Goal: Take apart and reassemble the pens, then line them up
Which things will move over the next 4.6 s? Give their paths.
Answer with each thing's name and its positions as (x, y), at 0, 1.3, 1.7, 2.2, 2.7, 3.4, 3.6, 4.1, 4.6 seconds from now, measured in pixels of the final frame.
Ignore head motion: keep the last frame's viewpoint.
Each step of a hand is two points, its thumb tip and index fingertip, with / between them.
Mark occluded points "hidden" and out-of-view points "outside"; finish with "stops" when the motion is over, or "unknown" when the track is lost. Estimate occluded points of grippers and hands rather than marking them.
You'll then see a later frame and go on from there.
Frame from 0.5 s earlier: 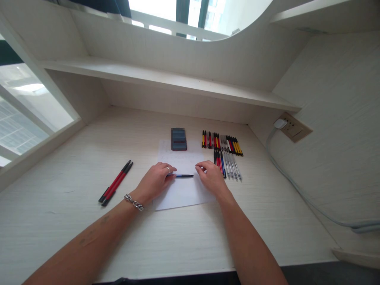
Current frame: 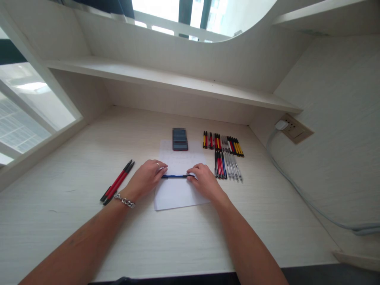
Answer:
blue pen barrel: (176, 177) (176, 177) (175, 177) (176, 177) (176, 178) (171, 178) (169, 178) (166, 177) (164, 176)
black pen tip section: (189, 176) (184, 176) (186, 175) (183, 176) (183, 178) (186, 175) (186, 174) (191, 173) (191, 167)
left hand: (167, 168)/(169, 169) (174, 178)/(177, 178) (173, 177)/(175, 180) (173, 178)/(176, 180) (173, 178)/(175, 182) (174, 178)/(179, 176) (174, 178)/(178, 178) (171, 177)/(174, 180) (170, 175)/(172, 178)
right hand: (190, 176)/(187, 172) (183, 174)/(180, 175) (181, 178)/(179, 173) (183, 174)/(181, 175) (183, 175)/(182, 179) (184, 175)/(181, 177) (185, 177)/(182, 175) (192, 175)/(190, 173) (192, 166)/(190, 165)

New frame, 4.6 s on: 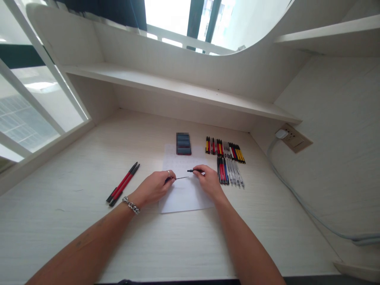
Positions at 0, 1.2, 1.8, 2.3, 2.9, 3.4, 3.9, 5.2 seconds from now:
blue pen barrel: (169, 179) (166, 177) (168, 178) (167, 177) (170, 182) (171, 187) (170, 181) (174, 180)
thin ink refill: (181, 177) (179, 175) (182, 176) (191, 175) stops
left hand: (174, 178)/(176, 181) (172, 177)/(172, 179) (173, 178)/(174, 180) (172, 176)/(175, 174) (176, 183)/(179, 182) (177, 188)/(181, 190) (175, 181)/(180, 178) (176, 181)/(181, 179)
right hand: (195, 171)/(193, 169) (197, 172)/(194, 171) (192, 174)/(188, 172) (198, 175)/(194, 176) (183, 173)/(178, 180) (177, 178)/(175, 187) (182, 181)/(180, 180) (186, 181)/(183, 176)

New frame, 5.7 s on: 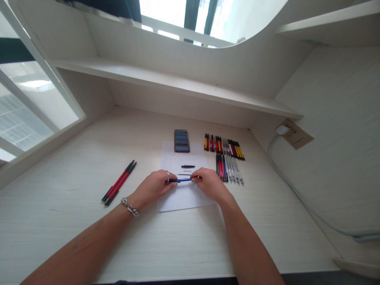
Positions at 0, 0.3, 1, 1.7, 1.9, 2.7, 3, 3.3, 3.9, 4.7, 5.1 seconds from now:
blue pen barrel: (179, 180) (180, 183) (181, 183) (172, 173) (172, 173) (174, 177) (174, 177) (172, 172) (171, 171) (172, 172) (173, 174)
thin ink refill: (187, 175) (187, 175) (187, 175) (187, 175) (187, 175) (188, 175) (188, 174) (188, 174) (192, 169) (190, 166) (190, 169)
left hand: (176, 184)/(179, 181) (177, 184)/(179, 182) (170, 173)/(170, 173) (174, 177)/(175, 176) (175, 177)/(175, 177) (175, 181)/(178, 179) (176, 181)/(178, 179) (175, 176)/(176, 174) (174, 175)/(174, 174) (174, 176)/(177, 173) (174, 177)/(178, 174)
right hand: (195, 179)/(190, 179) (195, 181)/(190, 181) (195, 184)/(192, 181) (189, 178)/(184, 176) (189, 177)/(184, 178) (186, 174)/(184, 172) (186, 173)/(183, 169) (191, 175)/(188, 173) (195, 172)/(192, 172) (199, 169)/(192, 167) (200, 169)/(192, 168)

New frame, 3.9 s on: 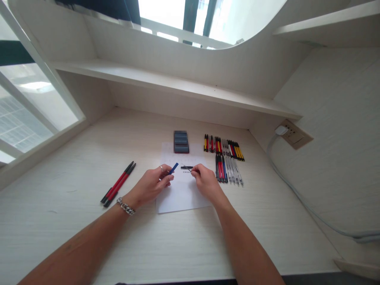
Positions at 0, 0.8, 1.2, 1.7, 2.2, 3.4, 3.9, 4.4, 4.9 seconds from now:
blue pen barrel: (170, 172) (171, 173) (172, 175) (173, 178) (175, 180) (172, 175) stops
small metal spring: (186, 172) (186, 172) (186, 172) (186, 172) hidden (196, 164) (197, 166) (195, 168) hidden
left hand: (173, 176)/(173, 175) (173, 177)/(176, 174) (173, 178)/(177, 175) (174, 181)/(179, 178) (175, 184)/(181, 181) (172, 178)/(175, 177) stops
right hand: (194, 172)/(191, 172) (198, 170)/(192, 168) (199, 170)/(191, 169) (194, 174)/(186, 173) (186, 179)/(184, 175) (199, 166)/(196, 166) (202, 166)/(197, 166) (201, 169)/(194, 170) (195, 171)/(191, 162)

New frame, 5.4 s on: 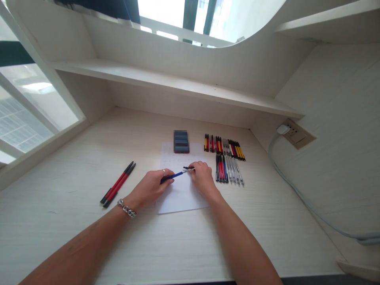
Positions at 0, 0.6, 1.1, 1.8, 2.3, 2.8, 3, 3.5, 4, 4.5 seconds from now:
black pen tip section: (189, 168) (203, 165) (200, 167) (195, 171) (192, 175) (190, 176) stops
right hand: (192, 169)/(189, 169) (207, 167)/(199, 162) (205, 168)/(196, 164) (200, 171)/(190, 168) (194, 177)/(190, 176) (193, 172)/(192, 175) (194, 173)/(194, 178) (193, 172)/(194, 181) (191, 174)/(191, 178) (192, 168)/(193, 180)

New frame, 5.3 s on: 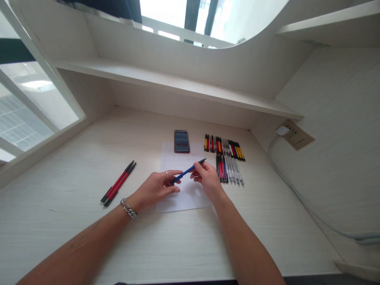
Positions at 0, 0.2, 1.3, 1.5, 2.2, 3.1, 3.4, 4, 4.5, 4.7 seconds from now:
blue pen barrel: (185, 173) (188, 176) (197, 175) (217, 161) (194, 170) (193, 169) (187, 174) (185, 182) (248, 174) (245, 176)
black pen tip section: (201, 162) (201, 162) (202, 160) (199, 162) (182, 170) (179, 174) (172, 176) (174, 175) (245, 161) (242, 165)
left hand: (180, 189)/(184, 173) (180, 192)/(185, 181) (178, 195)/(182, 188) (173, 188)/(178, 185) (174, 188)/(178, 185) (175, 177)/(177, 176) (174, 177)/(176, 177) (173, 176)/(176, 172) (174, 182)/(176, 178) (174, 182)/(176, 179)
right hand: (195, 163)/(194, 168) (197, 162)/(197, 168) (202, 160)/(201, 156) (205, 158)/(201, 160) (181, 170)/(180, 171) (185, 167)/(185, 170) (202, 157)/(196, 164) (190, 186)/(185, 187) (247, 172)/(247, 170) (246, 175)/(245, 175)

